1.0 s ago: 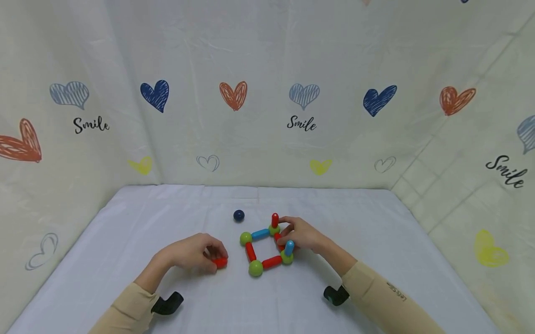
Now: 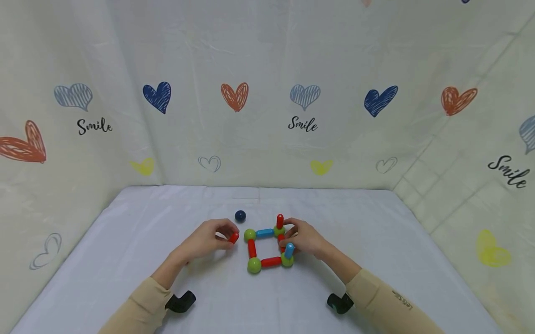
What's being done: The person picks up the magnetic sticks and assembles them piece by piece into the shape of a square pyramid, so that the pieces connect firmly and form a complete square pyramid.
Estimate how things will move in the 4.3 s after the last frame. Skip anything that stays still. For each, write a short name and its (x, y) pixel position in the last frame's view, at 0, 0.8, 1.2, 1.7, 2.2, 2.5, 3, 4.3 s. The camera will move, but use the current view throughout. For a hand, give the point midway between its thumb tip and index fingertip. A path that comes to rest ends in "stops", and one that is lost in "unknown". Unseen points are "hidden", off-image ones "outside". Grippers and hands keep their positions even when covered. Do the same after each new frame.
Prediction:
red magnetic stick: (234, 238) (243, 227) (248, 223) (250, 222) (252, 223) (251, 223) (252, 223) (259, 222)
left hand: (243, 241) (253, 228) (256, 224) (260, 222) (260, 224) (260, 224) (258, 224) (228, 237)

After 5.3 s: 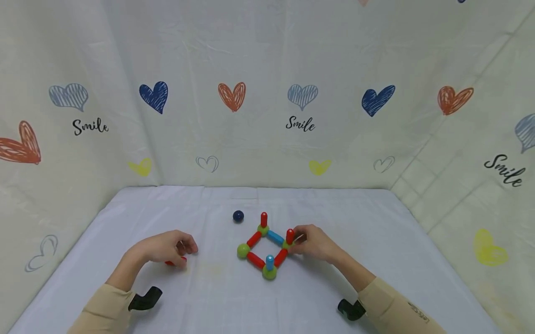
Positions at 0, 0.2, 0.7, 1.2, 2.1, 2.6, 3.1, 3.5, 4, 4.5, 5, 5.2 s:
red magnetic stick: (264, 220) (266, 220) (266, 220) (266, 220) (269, 222) (273, 223) (276, 224) (278, 223) stops
red magnetic stick: (176, 262) (177, 261) (178, 260) (178, 261) (188, 246) (192, 232) (201, 225) (210, 224) (222, 223) (234, 222) (245, 220) (248, 220)
left hand: (196, 262) (193, 263) (189, 266) (187, 266) (198, 249) (203, 235) (211, 227) (219, 226) (231, 222) (243, 220) (254, 218) (257, 219)
right hand: (295, 245) (296, 247) (295, 235) (288, 233) stops

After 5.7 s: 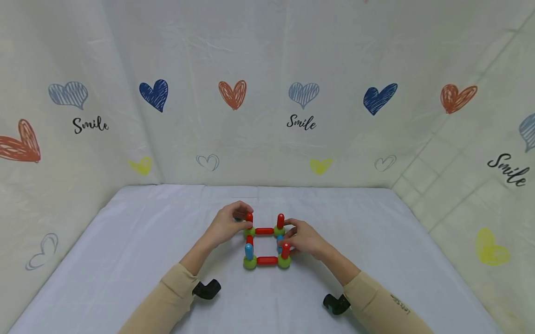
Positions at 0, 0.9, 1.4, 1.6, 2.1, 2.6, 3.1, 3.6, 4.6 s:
left hand: (259, 219) (252, 221) (255, 237) (257, 245) (258, 249) (260, 248) (263, 245) (267, 245) (270, 246)
right hand: (286, 235) (293, 241) (293, 246) (291, 247) (290, 249) (288, 247) (284, 244) stops

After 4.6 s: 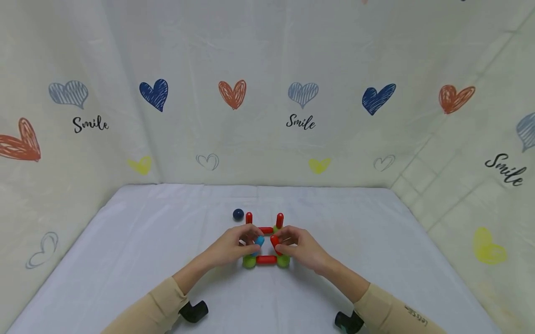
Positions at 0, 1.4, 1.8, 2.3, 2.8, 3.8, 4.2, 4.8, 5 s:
red magnetic stick: (280, 220) (280, 220) (280, 220) (280, 220) (279, 221) (276, 226) (274, 229) stops
red magnetic stick: (249, 219) (249, 219) (249, 219) (249, 220) (249, 220) (255, 226) (257, 229) stops
left hand: (269, 244) (261, 235) (253, 220) (257, 217) (258, 218) (264, 226) (266, 229) stops
right hand: (281, 242) (287, 234) (293, 221) (289, 219) (287, 221) (281, 227) (280, 229) stops

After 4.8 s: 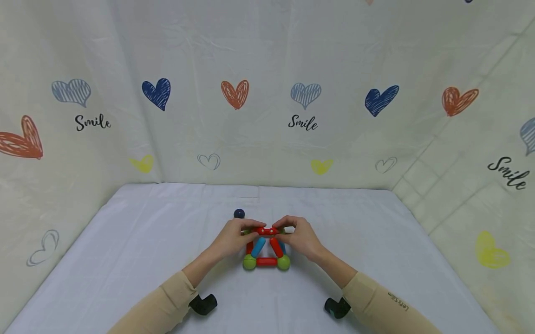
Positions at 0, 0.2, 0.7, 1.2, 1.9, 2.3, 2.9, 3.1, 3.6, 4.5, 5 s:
dark blue magnetic ball: (239, 214) (239, 214) (239, 214) (239, 214) (239, 214) (240, 215) (241, 217) (243, 216) (250, 217) (265, 227) (266, 232)
left hand: (269, 231) (269, 232) (263, 227) (249, 212) (246, 210) (248, 213) (251, 215) (252, 215) (260, 217) (275, 227) (275, 232)
right hand: (280, 233) (281, 233) (288, 230) (292, 232) (289, 237) (290, 238) (290, 238) (290, 238) (289, 238) (287, 231) (283, 238)

